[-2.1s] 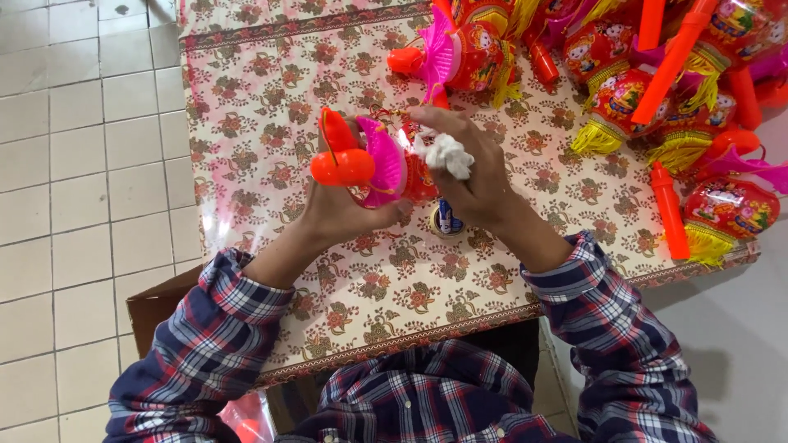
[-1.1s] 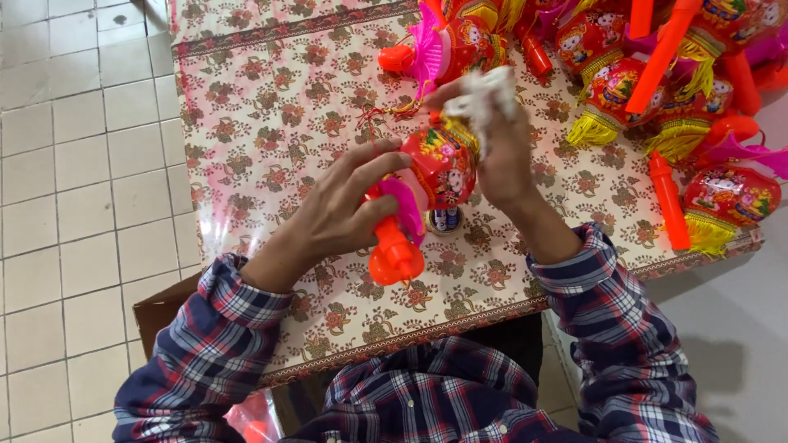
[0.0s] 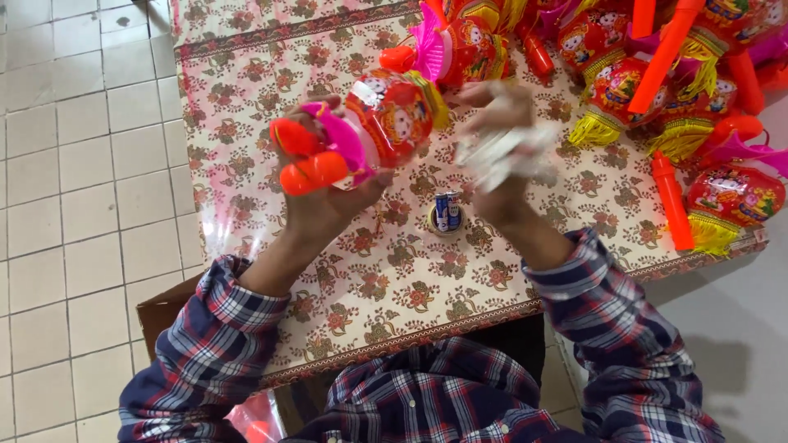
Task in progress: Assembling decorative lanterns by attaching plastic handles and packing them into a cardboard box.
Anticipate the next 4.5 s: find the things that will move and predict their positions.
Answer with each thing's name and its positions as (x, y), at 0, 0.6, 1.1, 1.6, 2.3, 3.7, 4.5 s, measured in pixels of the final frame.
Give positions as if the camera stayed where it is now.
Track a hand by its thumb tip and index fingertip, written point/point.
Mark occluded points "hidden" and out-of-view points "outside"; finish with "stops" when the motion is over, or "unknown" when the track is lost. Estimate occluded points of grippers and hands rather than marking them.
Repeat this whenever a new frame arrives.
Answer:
red lantern with pink roof and orange handle: (382, 121) (392, 140) (390, 134) (399, 143) (394, 147) (415, 161) (426, 121)
white cloth: (507, 154) (433, 162) (451, 181) (421, 189) (450, 192) (466, 108) hidden
left hand: (383, 173)/(321, 110) (389, 165)/(373, 144) (354, 141)/(370, 146) (353, 150)/(403, 151) (338, 151)/(396, 141) (407, 201)/(407, 192) (391, 167)/(304, 77)
right hand: (490, 138)/(481, 97) (424, 141)/(412, 102) (394, 174)/(452, 77) (386, 188)/(413, 103) (442, 154)/(449, 86) (456, 115)/(450, 92) (430, 134)/(440, 87)

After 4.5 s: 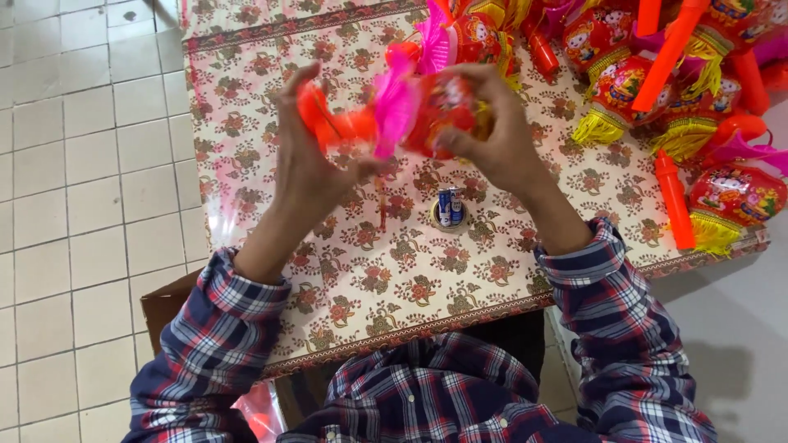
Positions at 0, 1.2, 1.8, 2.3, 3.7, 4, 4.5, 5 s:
red lantern with pink roof and orange handle: (431, 116) (366, 151) (35, 409) (222, 318) (200, 335) (200, 335) hidden hidden
left hand: (396, 161)/(312, 70) (341, 164)/(328, 119) outside (196, 329)/(171, 327) (134, 373)/(125, 373) (73, 313)/outside (488, 236)/(473, 110) (658, 244)/(733, 162)
right hand: (435, 127)/(445, 81) (406, 172)/(403, 157) (109, 402)/(107, 345) (241, 301)/(247, 292) (163, 358)/(171, 339) (123, 361)/(90, 299) (469, 223)/(534, 96) (701, 213)/outside

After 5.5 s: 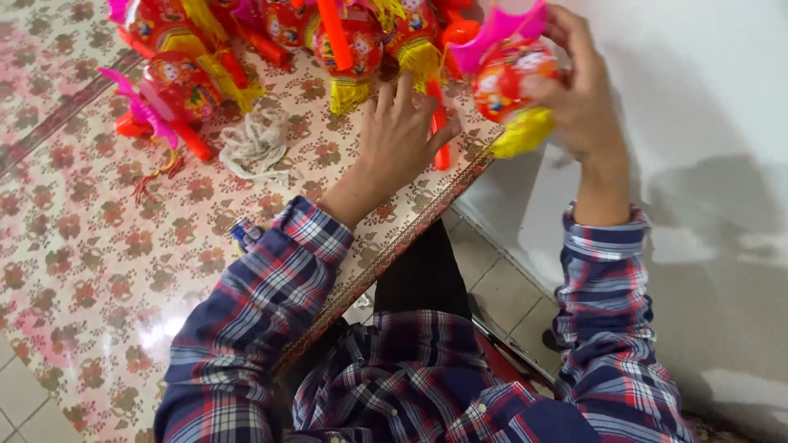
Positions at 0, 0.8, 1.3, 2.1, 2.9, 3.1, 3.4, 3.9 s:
red lantern with pink roof: (515, 79) (379, 146) (211, 147) (201, 123) stops
orange plastic handle tube: (438, 126) (227, 200) (148, 246) (194, 232) (199, 234) (197, 232) (204, 235) (206, 239)
left hand: (458, 124)/(429, 102) (254, 200)/(229, 169) (160, 246)/(143, 221) (177, 227)/(176, 217) (181, 236)/(180, 226) (185, 234)/(173, 227) (208, 245)/(188, 222) (222, 255)/(203, 224)
right hand: (524, 80)/(539, 13) (404, 163)/(349, 79) (253, 160)/(171, 123) (184, 240)/(178, 210) (192, 236)/(190, 207) (197, 235)/(186, 206) (192, 238)/(179, 213) (199, 233)/(186, 217)

